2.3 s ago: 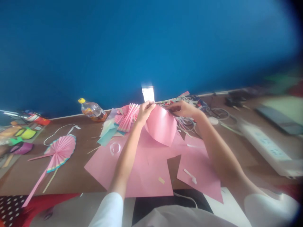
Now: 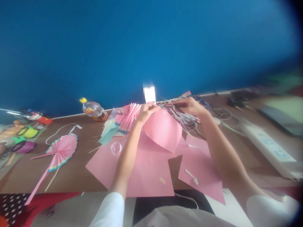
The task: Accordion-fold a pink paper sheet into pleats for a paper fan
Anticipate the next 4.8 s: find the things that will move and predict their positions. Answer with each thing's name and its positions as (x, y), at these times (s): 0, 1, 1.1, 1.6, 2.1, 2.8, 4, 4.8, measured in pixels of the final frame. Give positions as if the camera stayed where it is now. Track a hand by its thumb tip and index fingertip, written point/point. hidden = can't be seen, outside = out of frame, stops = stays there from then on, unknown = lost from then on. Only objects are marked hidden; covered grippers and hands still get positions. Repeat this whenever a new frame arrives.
pink paper sheet with taped edges: (164, 129) (161, 126) (161, 126) (161, 126) (160, 126) (163, 126) (158, 129) (159, 135)
scissors: (172, 103) (170, 106) (170, 106) (170, 107) (170, 106) (172, 102) (181, 106) (181, 108)
left hand: (159, 107)/(159, 109) (158, 104)/(157, 107) (157, 104)/(156, 107) (157, 104)/(156, 107) (157, 104)/(156, 107) (159, 107)/(160, 105) (152, 109)/(155, 109) (155, 118)/(157, 117)
right hand: (176, 110)/(171, 105) (174, 113)/(168, 109) (174, 112)/(168, 109) (173, 113)/(168, 110) (176, 111)/(168, 109) (175, 107)/(171, 104) (182, 109)/(180, 106) (182, 112)/(181, 107)

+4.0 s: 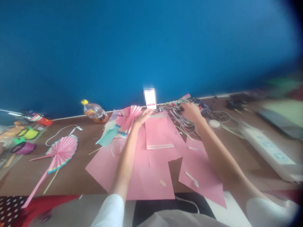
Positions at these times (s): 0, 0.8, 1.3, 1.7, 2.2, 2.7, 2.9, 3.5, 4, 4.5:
pink paper sheet with taped edges: (159, 131) (160, 137) (159, 137) (158, 138) (159, 135) (160, 118) (164, 120) (166, 137) (167, 136) (164, 136)
left hand: (152, 112)/(155, 111) (155, 120)/(158, 119) (155, 117)/(153, 120) (158, 118)/(155, 122) (153, 116)/(155, 115) unknown
right hand: (182, 111)/(180, 108) (182, 114)/(181, 109) (182, 114)/(181, 112) (178, 113)/(176, 114) (174, 114)/(174, 116) (175, 111)/(173, 108) (177, 108)/(176, 107) (167, 116)/(165, 115) (167, 116)/(165, 117) (163, 115)/(163, 116)

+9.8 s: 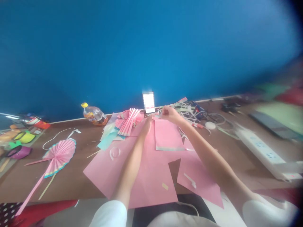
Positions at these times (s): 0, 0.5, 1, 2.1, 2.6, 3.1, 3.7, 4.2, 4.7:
pink paper sheet with taped edges: (168, 134) (168, 135) (168, 135) (165, 142) stops
right hand: (161, 117)/(165, 114) (165, 119)/(165, 115) (175, 118)/(177, 120) (166, 115)/(167, 118) (168, 120)/(173, 121) (166, 118)/(166, 120) (167, 119)/(171, 123) (170, 120)/(173, 123) (171, 124)/(172, 125)

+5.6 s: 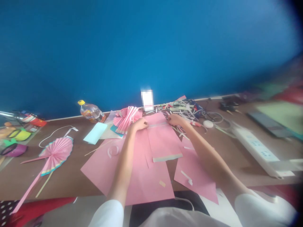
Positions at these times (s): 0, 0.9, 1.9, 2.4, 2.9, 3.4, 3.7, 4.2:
left hand: (149, 126)/(145, 127) (147, 127)/(146, 128) (148, 127)/(146, 128) (148, 127)/(146, 128) (148, 127)/(145, 125) (160, 125)/(160, 122) (159, 124)/(158, 125) (153, 123)/(154, 123)
right hand: (170, 124)/(170, 125) (171, 124)/(169, 125) (171, 124)/(169, 125) (171, 124)/(169, 125) (170, 123)/(169, 123) (168, 125)/(167, 123) (167, 121)/(166, 122) (167, 119)/(166, 120)

